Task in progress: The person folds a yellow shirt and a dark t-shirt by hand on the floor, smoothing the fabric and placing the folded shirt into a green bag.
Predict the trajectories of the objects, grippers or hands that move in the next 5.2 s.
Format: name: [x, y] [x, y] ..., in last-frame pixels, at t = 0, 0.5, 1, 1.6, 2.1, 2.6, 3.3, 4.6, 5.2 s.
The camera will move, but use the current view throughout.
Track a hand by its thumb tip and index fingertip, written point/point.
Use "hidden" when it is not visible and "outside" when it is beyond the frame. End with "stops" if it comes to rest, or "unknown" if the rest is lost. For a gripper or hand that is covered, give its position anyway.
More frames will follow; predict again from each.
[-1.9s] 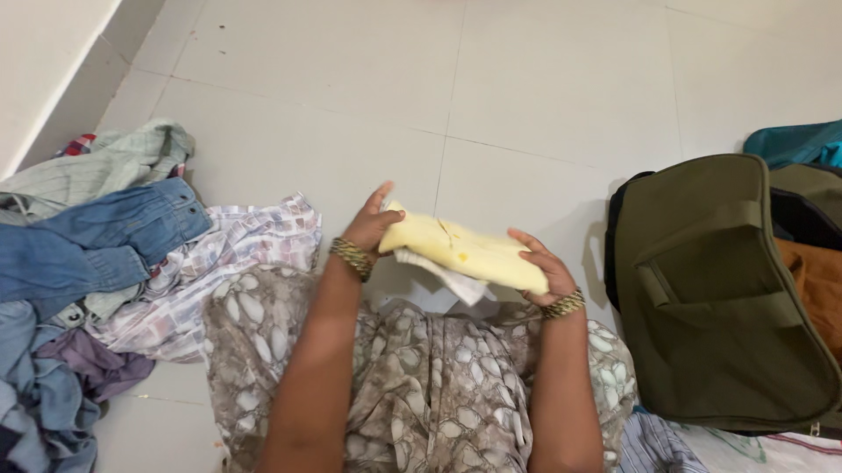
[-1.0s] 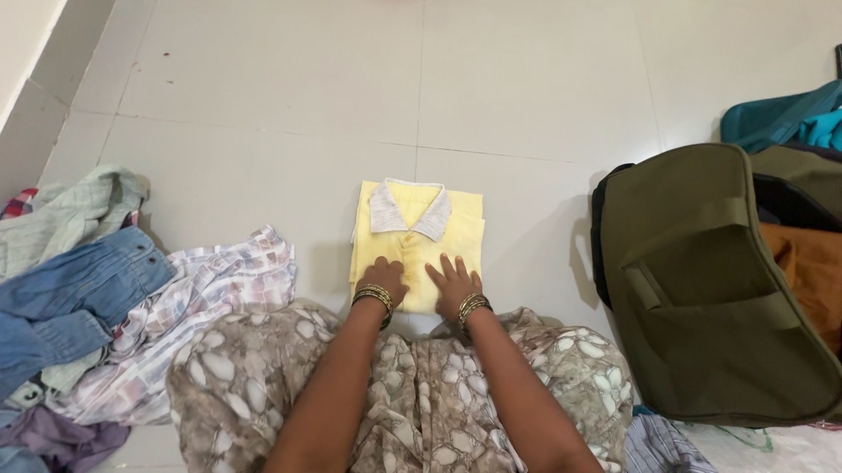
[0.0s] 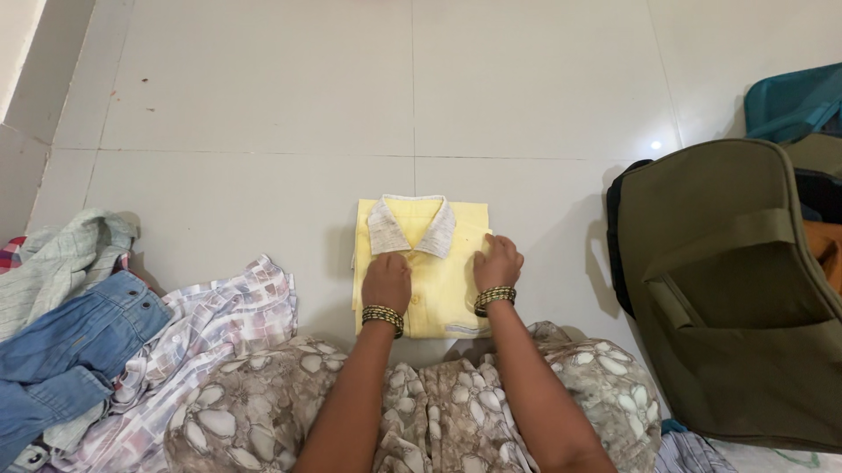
yellow collared shirt: [424, 267] [426, 268] [423, 266] [425, 268] [418, 254] [421, 249] [421, 261] stops
left hand: [408, 271]/[403, 266] [425, 282]/[424, 259] [360, 253]/[352, 242] [366, 241]/[357, 241] [355, 226]/[346, 214] [414, 258]/[413, 251] [389, 299]/[357, 276] [407, 293]/[380, 264] [412, 275]/[407, 265]
right hand: [477, 256]/[487, 239] [470, 253]/[467, 242] [484, 254]/[493, 236] [477, 252]/[490, 250] [480, 241]/[486, 228] [425, 267]/[425, 247] [443, 295]/[466, 267] [425, 291]/[451, 260] [419, 282]/[416, 265]

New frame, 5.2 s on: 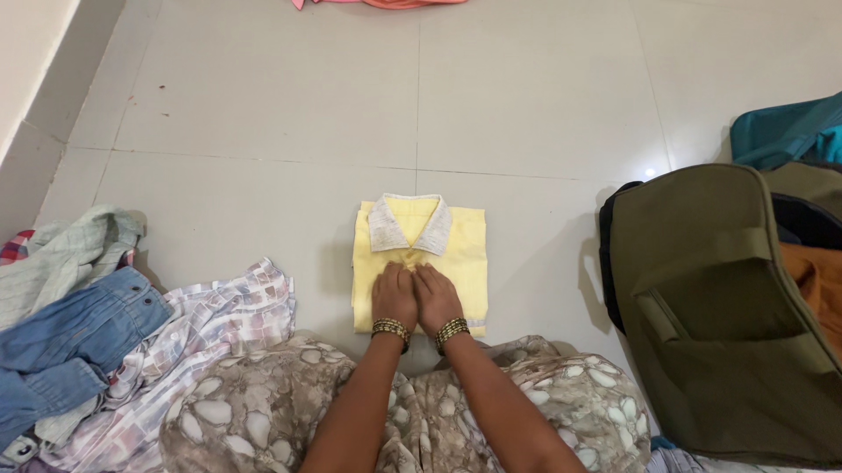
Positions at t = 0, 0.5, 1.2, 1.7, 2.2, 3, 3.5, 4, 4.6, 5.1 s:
yellow collared shirt: [420, 264] [420, 264] [420, 264] [420, 264] [420, 264] [429, 271] [443, 306] outside [805, 323] hidden
left hand: [412, 281]/[408, 272] [408, 285]/[384, 259] [418, 288]/[393, 259] [385, 252]/[351, 234] [411, 253]/[387, 224] [399, 294]/[359, 267] [417, 298]/[406, 289] outside [634, 435]/[626, 406] [434, 402]/[430, 378]
right hand: [419, 287]/[416, 272] [429, 283]/[448, 257] [425, 286]/[440, 259] [463, 255]/[484, 237] [428, 257]/[449, 229] [475, 284]/[500, 266] [472, 287]/[473, 283] outside [728, 333]/[788, 295] [628, 281]/[678, 229]

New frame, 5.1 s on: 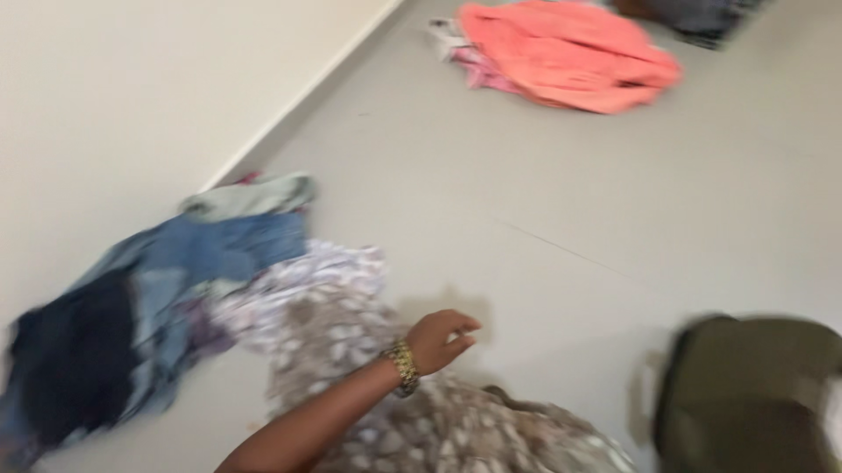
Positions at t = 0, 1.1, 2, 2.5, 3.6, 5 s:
dark navy t-shirt: [76, 355] [99, 355] [245, 220] [431, 274] [468, 265] [448, 319]
left hand: [472, 339]/[475, 327] [173, 340]/[161, 338] [361, 204]/[366, 211] [452, 376]/[454, 360] [412, 260]/[406, 240] [360, 288]/[373, 282]
right hand: [675, 364]/[744, 340] [483, 383]/[486, 362] [476, 379]/[479, 368] [465, 375]/[468, 360] [517, 340]/[524, 340] [483, 447]/[493, 430]

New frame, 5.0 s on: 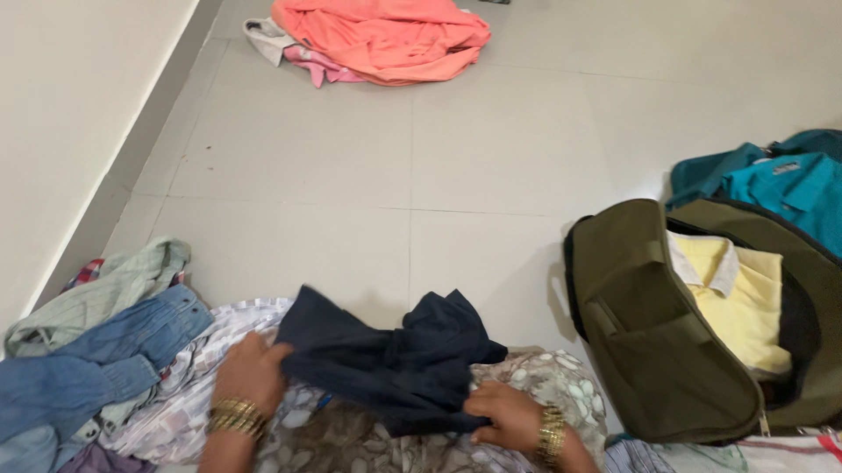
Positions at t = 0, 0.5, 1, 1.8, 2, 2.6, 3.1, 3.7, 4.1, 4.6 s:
dark navy t-shirt: [391, 361] [464, 279] [455, 173] [418, 243] [415, 238] [438, 332] [409, 257] [369, 213] [377, 237] [389, 235]
left hand: [284, 363]/[295, 348] [431, 190]/[439, 175] [371, 115]/[376, 84] [401, 336]/[390, 314] [391, 319]/[389, 309] [314, 411]/[322, 395] [276, 166]/[282, 155] [282, 299]/[288, 288] [345, 337]/[337, 327] [376, 327]/[368, 308]
right hand: [472, 447]/[474, 425] [582, 299]/[581, 288] [450, 321]/[451, 304] [443, 348]/[440, 340] [433, 331]/[428, 338] [543, 300]/[532, 293] [554, 190]/[549, 187] [517, 273]/[519, 272] [488, 310]/[493, 301] [480, 310]/[488, 292]

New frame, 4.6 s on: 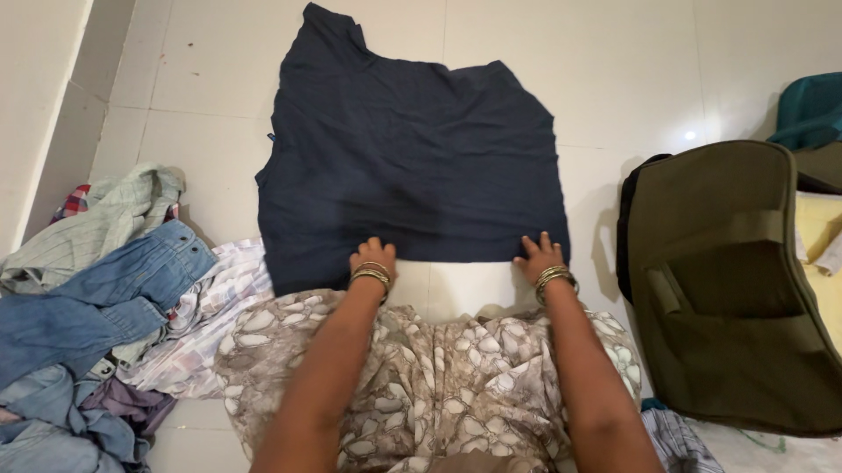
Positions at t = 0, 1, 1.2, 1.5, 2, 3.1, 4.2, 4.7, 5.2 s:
dark navy t-shirt: [414, 164] [423, 165] [423, 165] [423, 165] [446, 164] [433, 177] stops
white and lilac checked shirt: [197, 328] [203, 347] [195, 364] [180, 337] stops
left hand: [397, 274]/[387, 251] [224, 348]/[221, 333] [212, 357]/[207, 348] [268, 261]/[259, 243] [385, 274]/[386, 256] [430, 257]/[427, 248] [474, 231]/[467, 201] [496, 215]/[486, 186] [434, 206]/[411, 179]
right hand: [515, 257]/[526, 236] [419, 282]/[413, 256] [418, 286]/[409, 263] [429, 288]/[423, 277] [533, 265]/[532, 255] [493, 247]/[494, 231] [495, 222]/[510, 200] [487, 207]/[495, 184] [569, 218]/[595, 208]

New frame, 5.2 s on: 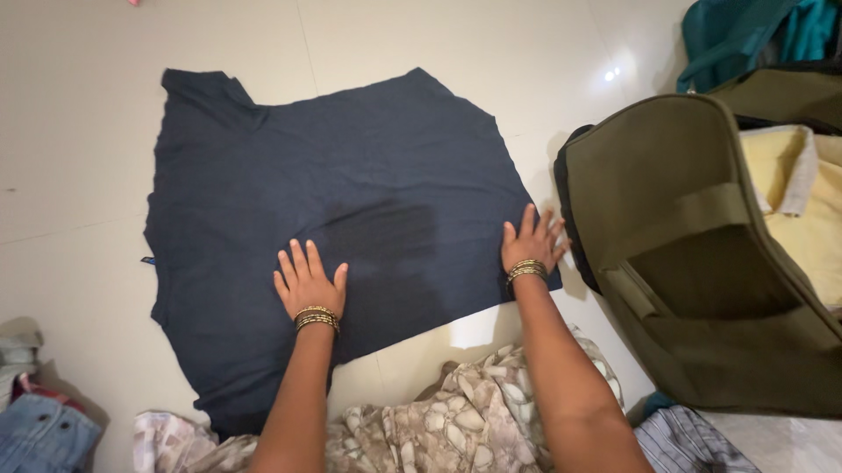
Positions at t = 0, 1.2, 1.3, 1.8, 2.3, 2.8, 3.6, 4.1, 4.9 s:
dark navy t-shirt: [342, 230] [342, 230] [342, 230] [342, 230] [342, 230] [333, 222] [347, 250] [338, 243] [334, 245]
left hand: [347, 264]/[309, 240] [265, 291]/[246, 262] [249, 288]/[222, 264] [250, 297]/[217, 270] [225, 364]/[157, 359] [252, 377]/[205, 369] [209, 355]/[209, 346] [176, 334]/[174, 321] [376, 320]/[375, 308]
right hand: [505, 224]/[531, 204] [280, 290]/[265, 261] [274, 284]/[266, 252] [289, 290]/[294, 254] [473, 283]/[482, 250] [537, 262]/[563, 260] [574, 242]/[575, 236] [554, 234]/[554, 222] [429, 296]/[423, 288]

